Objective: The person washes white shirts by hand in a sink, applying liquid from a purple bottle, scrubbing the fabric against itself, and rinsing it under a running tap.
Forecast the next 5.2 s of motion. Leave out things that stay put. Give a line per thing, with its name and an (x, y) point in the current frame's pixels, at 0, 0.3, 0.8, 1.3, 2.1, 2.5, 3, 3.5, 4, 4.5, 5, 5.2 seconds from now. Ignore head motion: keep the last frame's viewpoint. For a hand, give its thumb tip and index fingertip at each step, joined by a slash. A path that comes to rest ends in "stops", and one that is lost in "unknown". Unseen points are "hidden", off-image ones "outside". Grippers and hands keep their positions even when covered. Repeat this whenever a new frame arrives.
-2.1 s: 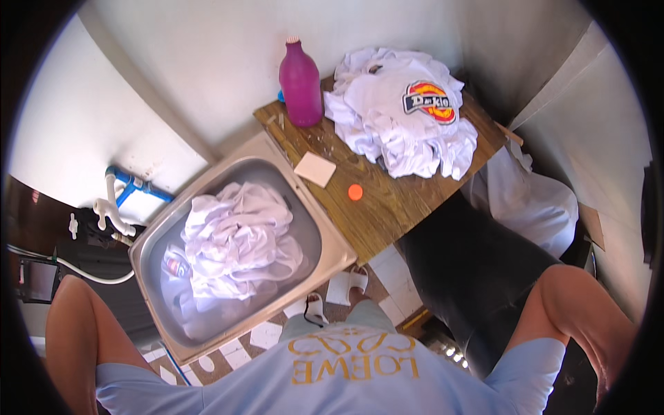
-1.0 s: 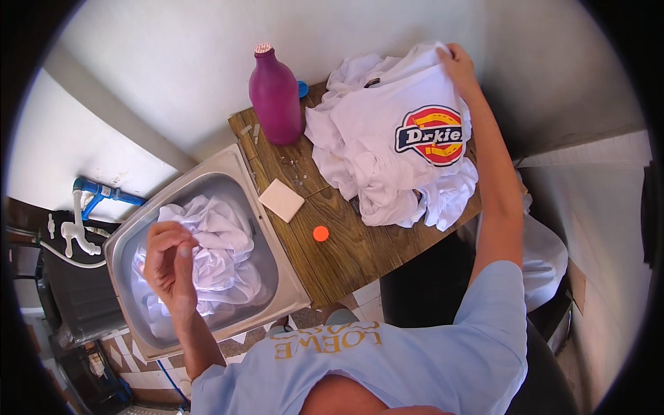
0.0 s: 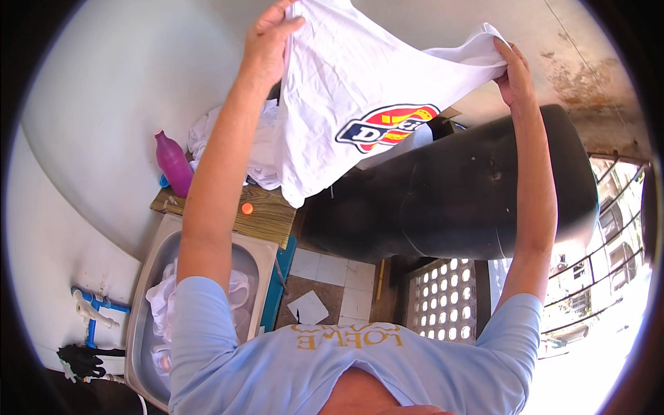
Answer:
white Dickies tank top: (363, 99) (399, 149) (427, 223) (445, 237) (374, 296) (361, 292) (364, 263) (370, 250) (407, 259) (411, 287) (416, 276) (421, 275)
left hand: (305, 20)/(305, 0) outside (380, 64)/(383, 37) (404, 68)/(413, 36) (341, 278)/(341, 242) (312, 248)/(310, 217) (303, 207)/(298, 177) (321, 198)/(322, 171) (397, 312)/(414, 290) (452, 373)/(467, 365) (469, 367)/(484, 358) (456, 366)/(471, 357)
right hand: (497, 39)/(489, 40) (539, 88)/(538, 96) (552, 146)/(545, 143) (592, 176)/(590, 171) (450, 267)/(454, 255) (450, 260)/(451, 248) (452, 242)/(452, 232) (462, 219)/(459, 212) (453, 209)/(451, 200) (433, 182)/(425, 172) (443, 167)/(434, 160) (442, 174)/(434, 165)

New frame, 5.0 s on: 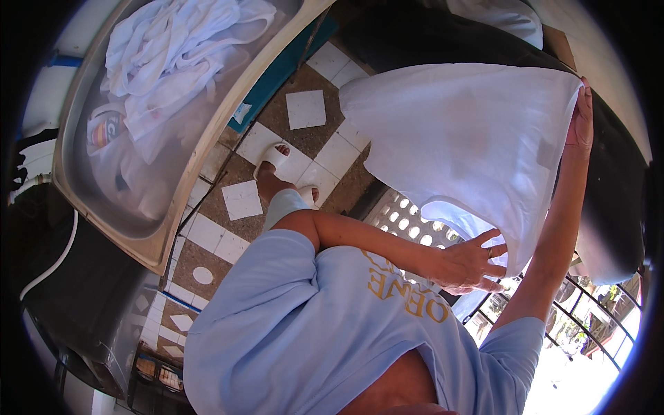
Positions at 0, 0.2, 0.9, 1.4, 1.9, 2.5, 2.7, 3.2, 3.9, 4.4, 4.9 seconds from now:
white Dickies tank top: (472, 145) (483, 149) (542, 124) (472, 107) (393, 65) (412, 26) (410, 45) (436, 104) (459, 104) (435, 95) (430, 99)
left hand: (478, 289)/(498, 293) (470, 278)/(495, 283) (522, 131)/(536, 101) (512, 56)/(502, 63) outside outside outside (386, 109)/(378, 71) (307, 362)/(299, 354) (320, 317)/(314, 311) (333, 291)/(329, 285)
right hand: (580, 88)/(575, 75) (576, 91)/(573, 77) (591, 103)/(592, 71) (515, 97)/(514, 69) (411, 95)/(408, 85) (416, 78)/(405, 72) (478, 65)/(468, 70) (510, 76)/(500, 75) (522, 58)/(513, 53) (518, 53)/(509, 46) (519, 53)/(509, 45)

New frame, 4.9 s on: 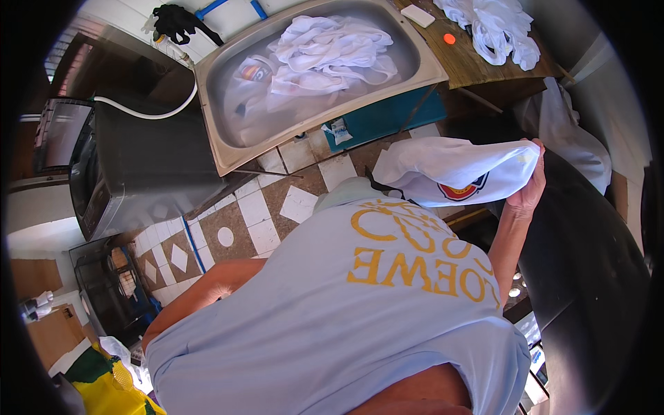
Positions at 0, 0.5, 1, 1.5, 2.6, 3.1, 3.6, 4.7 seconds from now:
white Dickies tank top: (462, 169) (468, 166) (457, 167) (439, 154) (468, 173) (346, 94) (182, 45) (260, 111)
left hand: (321, 266)/(321, 263) (407, 141)/(423, 122) (485, 131)/(483, 139) (459, 106)/(456, 116) (494, 143)/(496, 134) unknown
right hand: (540, 151)/(533, 143) (511, 119)/(502, 125) (504, 128)/(496, 134) (475, 146)/(473, 132) (513, 146)/(504, 124) (377, 82)/(367, 59) (257, 60)/(259, 40) (281, 75)/(268, 60)

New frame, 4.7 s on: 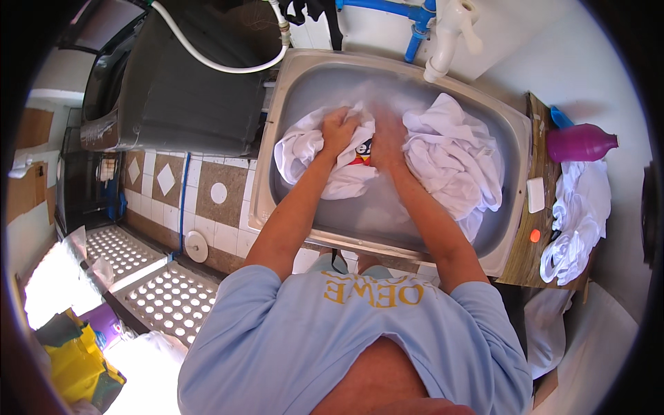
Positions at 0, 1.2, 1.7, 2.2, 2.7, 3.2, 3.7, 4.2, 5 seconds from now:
white Dickies tank top: (327, 154) (332, 150) (332, 154) (328, 159) (312, 163) (312, 160) (319, 153) (326, 143) (361, 142)
purple bottle: (579, 143) (579, 143) (579, 138) (448, 137) (379, 149) (384, 148) (397, 140) (409, 155) (580, 153)
left hand: (357, 115)/(356, 114) (368, 138)/(375, 127) (355, 136)/(365, 125) (331, 136)/(343, 122) (310, 144)/(319, 124) (330, 145)/(333, 125) (347, 145)/(349, 129) (351, 143)/(357, 123) (378, 137)/(383, 119)
right hand: (374, 132)/(373, 105) (553, 146)/(587, 167) (556, 133)/(580, 143) (453, 176)/(477, 121) (417, 178)/(419, 120) (420, 179)/(423, 123) (455, 163)/(434, 108) (434, 195)/(444, 141) (558, 147)/(582, 156)

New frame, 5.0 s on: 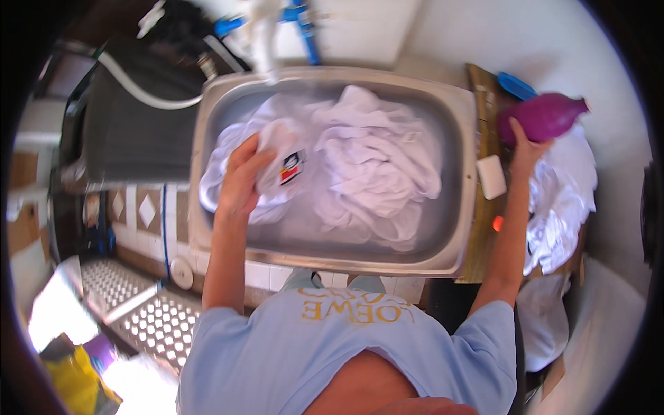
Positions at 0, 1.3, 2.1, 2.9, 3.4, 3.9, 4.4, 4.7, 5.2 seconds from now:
white Dickies tank top: (259, 161) (259, 164) (260, 165) (249, 173) (247, 163) (259, 169) (257, 160) (264, 167) (256, 163)
purple bottle: (542, 118) (529, 122) stops
left hand: (273, 152)/(282, 132) (250, 176)/(259, 154) (256, 169)/(264, 144) (241, 146)/(252, 141) (329, 152)/(320, 151) (296, 105)/(294, 110) (318, 124)/(316, 121) (280, 99)/(272, 114) (325, 136)/(321, 138)
right hand: (514, 118)/(547, 123) (502, 87)/(503, 85) (512, 90)/(508, 83) (284, 117)/(279, 121) (311, 114)/(293, 133) (300, 114)/(291, 113) (319, 118)/(311, 126) (320, 107)/(297, 117) (330, 121)/(307, 121)

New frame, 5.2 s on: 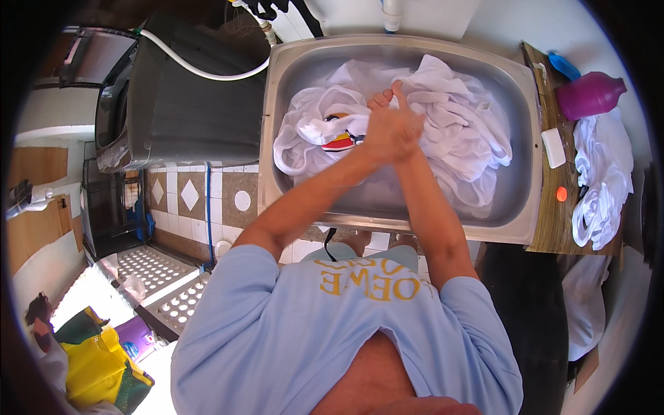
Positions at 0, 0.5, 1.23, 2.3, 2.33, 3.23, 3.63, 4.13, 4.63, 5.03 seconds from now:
white Dickies tank top: (330, 127) (336, 131) (319, 131) (342, 125) (342, 125) (329, 128) (340, 126) (333, 125) (353, 134) (356, 129)
left hand: (403, 100)/(398, 102) (361, 62)/(356, 79) (376, 79)/(368, 87) (337, 57)/(331, 65) (347, 60)/(340, 69) (402, 88)/(394, 95) (354, 57)/(358, 74) (412, 95)/(403, 93) (361, 83)/(349, 84) (360, 91)/(356, 78)
right hand: (404, 87)/(382, 86) (398, 74)/(377, 86) (404, 79)/(383, 88) (392, 72)/(388, 77) (390, 71)/(385, 76) (402, 82)/(392, 94) (403, 71)/(392, 92) (402, 83)/(386, 84) (383, 82)/(389, 74) (394, 90)/(397, 83)

